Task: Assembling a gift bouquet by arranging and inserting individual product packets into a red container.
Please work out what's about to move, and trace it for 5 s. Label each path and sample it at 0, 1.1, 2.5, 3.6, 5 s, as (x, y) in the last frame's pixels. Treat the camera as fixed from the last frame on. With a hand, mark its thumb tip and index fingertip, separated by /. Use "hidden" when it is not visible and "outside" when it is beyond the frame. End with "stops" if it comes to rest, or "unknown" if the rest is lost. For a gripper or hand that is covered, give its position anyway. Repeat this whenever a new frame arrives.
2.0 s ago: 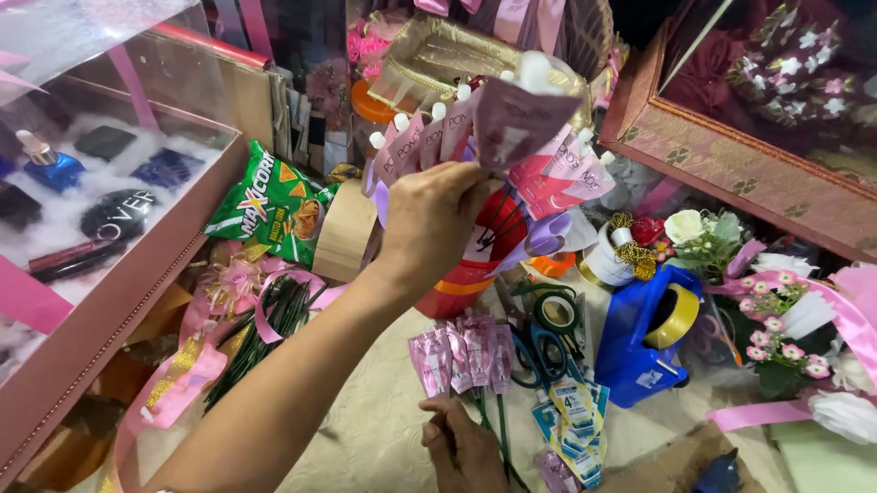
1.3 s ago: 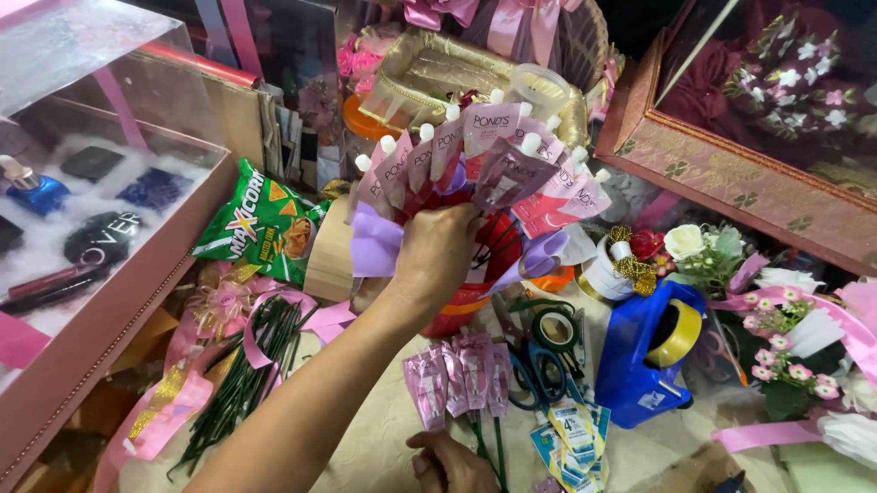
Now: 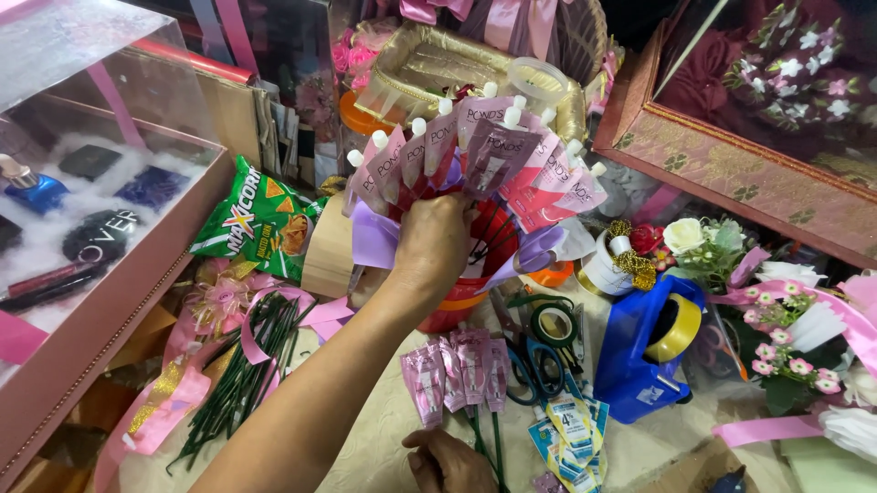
purple sachet with white cap on a green stem: (496, 157) (494, 161) (476, 170) (481, 165) (481, 178)
left hand: (464, 214)/(466, 219) (444, 228)/(458, 233) (451, 221)/(438, 213) (450, 223)/(445, 218) (410, 356)/(408, 340)
right hand: (414, 450)/(407, 444) (414, 450)/(407, 444) (412, 452)/(406, 446) (412, 454)/(407, 448) (451, 419)/(447, 413)

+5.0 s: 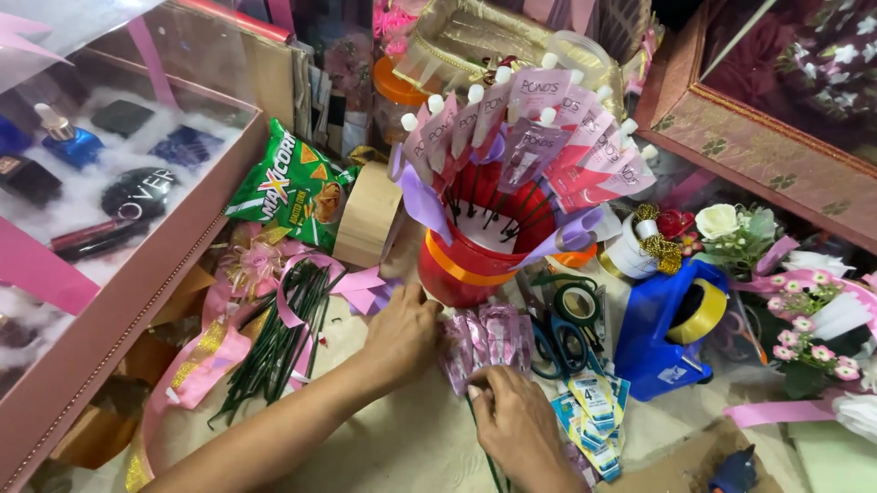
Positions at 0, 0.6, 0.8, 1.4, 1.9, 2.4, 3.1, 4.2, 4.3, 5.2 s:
purple sachet with white cap on a green stem: (458, 353) (455, 373) (465, 370) (521, 318) (519, 311) (623, 231) (535, 49) (504, 119) stops
left hand: (436, 328)/(433, 313) (447, 346)/(448, 325) (459, 333)/(461, 313) (511, 325)/(506, 307) (513, 326)/(488, 318) (479, 246)/(488, 240) (512, 123)/(509, 108) (484, 166)/(482, 165) (481, 166)/(480, 166) (476, 166)/(476, 165)
right hand: (477, 390)/(472, 383) (469, 388)/(472, 368) (477, 376)/(486, 350) (532, 320)/(517, 303) (539, 302)/(527, 288) (677, 198)/(645, 207) (608, 5)/outside (552, 137)/(538, 135) stops

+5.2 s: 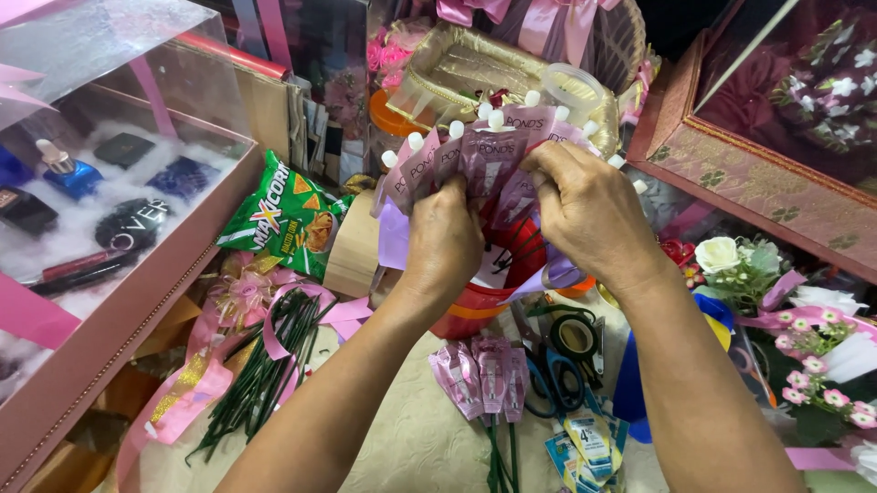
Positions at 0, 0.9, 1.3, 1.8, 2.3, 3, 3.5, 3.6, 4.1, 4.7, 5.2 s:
purple sachet with white cap on a green stem: (491, 162) (492, 160) (494, 163) (494, 175) (495, 181) (490, 186) (486, 186) (487, 185) (487, 186) (485, 190) (477, 192)
left hand: (467, 201)/(468, 199) (471, 201)/(470, 198) (474, 206)/(470, 199) (475, 212)/(469, 208) (473, 226)/(470, 220) (464, 234)/(465, 227) (467, 236)/(467, 232) (465, 232)/(468, 230) (479, 202)/(458, 200) (464, 199)/(461, 176) (449, 329)/(452, 338)
right hand: (538, 174)/(525, 173) (540, 183)/(530, 171) (538, 182)/(530, 167) (540, 188)/(536, 163) (539, 183)/(524, 156) (528, 174)/(519, 161) (527, 172)/(517, 160) (528, 174)/(518, 162) (528, 175)/(519, 157) (533, 174)/(526, 132) (550, 273)/(543, 252)

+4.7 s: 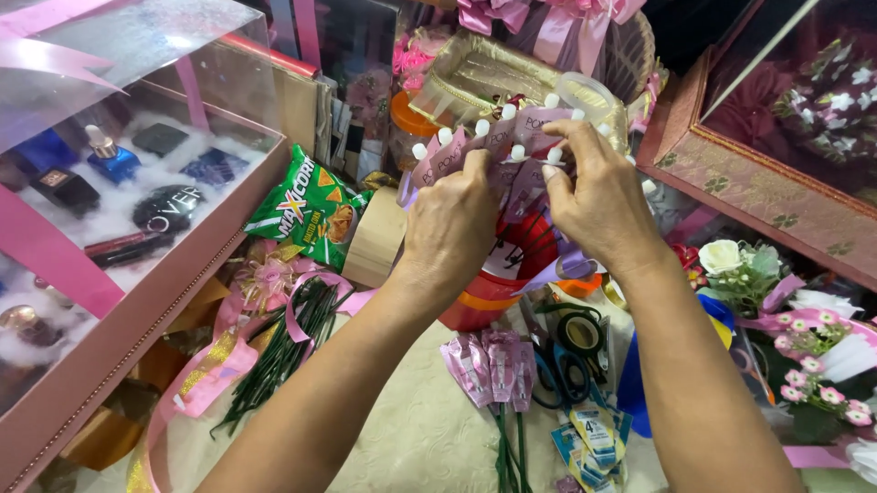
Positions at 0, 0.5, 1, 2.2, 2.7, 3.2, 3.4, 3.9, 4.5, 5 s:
purple sachet with white cap on a green stem: (467, 367) (467, 367) (473, 366) (579, 335) (761, 135) (651, 150) (637, 154) (634, 166) (618, 170) (606, 172)
left hand: (482, 194)/(480, 172) (463, 318)/(466, 326) (460, 368)/(446, 322) (549, 277)/(560, 264) (548, 147)/(547, 151) (543, 153)/(548, 159) (604, 183)/(590, 159) (588, 196)/(585, 159) (566, 148)/(561, 150) (560, 149)/(563, 145)
right hand: (549, 172)/(544, 131) (565, 262)/(559, 242) (479, 402)/(487, 365) (600, 312)/(584, 313) (833, 105)/(802, 116) (650, 160)/(673, 144) (638, 160)/(661, 133) (607, 181)/(607, 187) (597, 180)/(596, 181) (585, 183)/(589, 178)

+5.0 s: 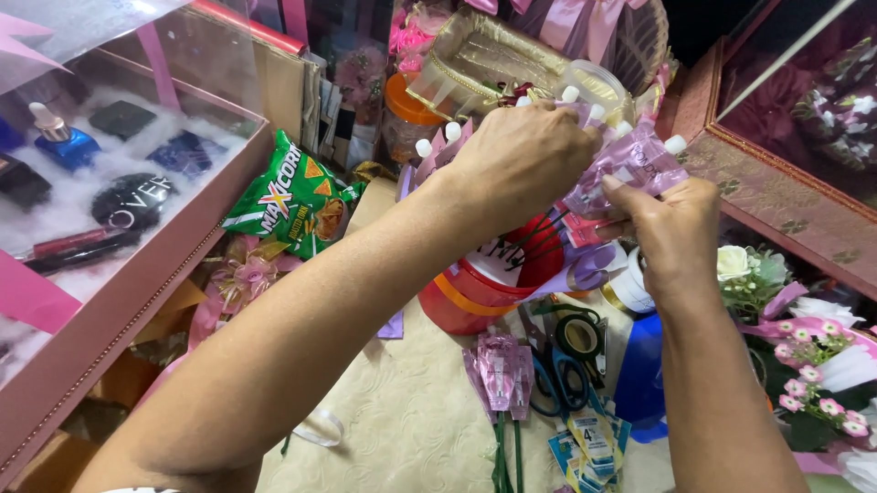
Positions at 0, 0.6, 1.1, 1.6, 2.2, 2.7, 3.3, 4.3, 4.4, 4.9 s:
purple sachet with white cap on a green stem: (625, 174) (629, 165) (616, 164) (615, 166) (613, 168) (612, 166) (602, 169) (593, 188) stops
left hand: (575, 145)/(577, 141) (583, 155)/(568, 157) (559, 149)/(560, 168) (556, 157)/(557, 174) (574, 162)/(576, 154) (524, 274)/(520, 264) (528, 276)/(524, 274) (520, 274)/(514, 286) stops
right hand: (600, 184)/(603, 179) (596, 181)/(599, 182) (588, 179)/(593, 183) (592, 177)/(596, 177) (586, 178)/(589, 175) (585, 179)/(585, 172) (579, 187)/(574, 179) (570, 210)/(557, 201) (566, 209)/(555, 201) (564, 216)/(550, 214)

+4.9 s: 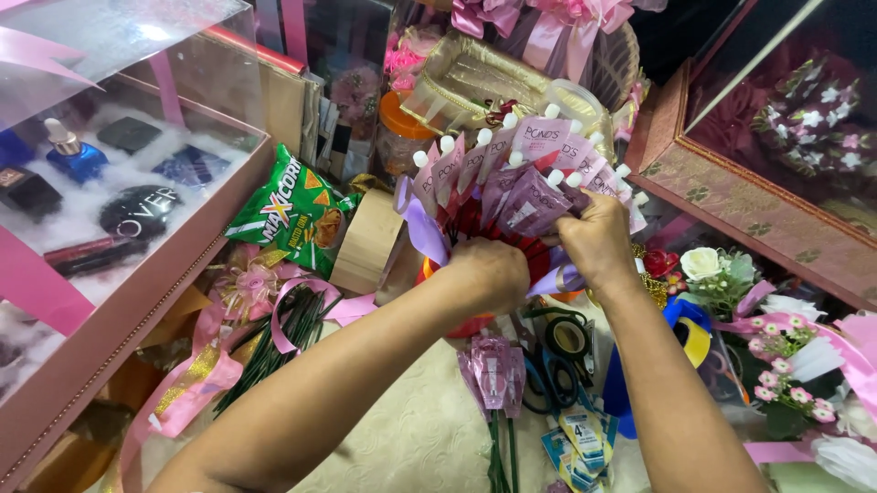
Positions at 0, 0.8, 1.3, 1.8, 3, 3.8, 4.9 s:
purple sachet with white cap on a green stem: (489, 374) (489, 374) (489, 374) (489, 374) (489, 374) (489, 374) (525, 364)
left hand: (512, 279)/(502, 292) (539, 163)/(541, 160) (541, 169)/(543, 175) (536, 174)/(558, 145) (506, 248)/(504, 255) (513, 184)/(538, 152) (518, 414)/(508, 403)
right hand: (548, 219)/(535, 218) (552, 215)/(540, 207) (552, 216)/(542, 202) (549, 214)/(539, 205) (548, 217)/(539, 213) (574, 207)/(582, 187) (530, 381)/(517, 353)

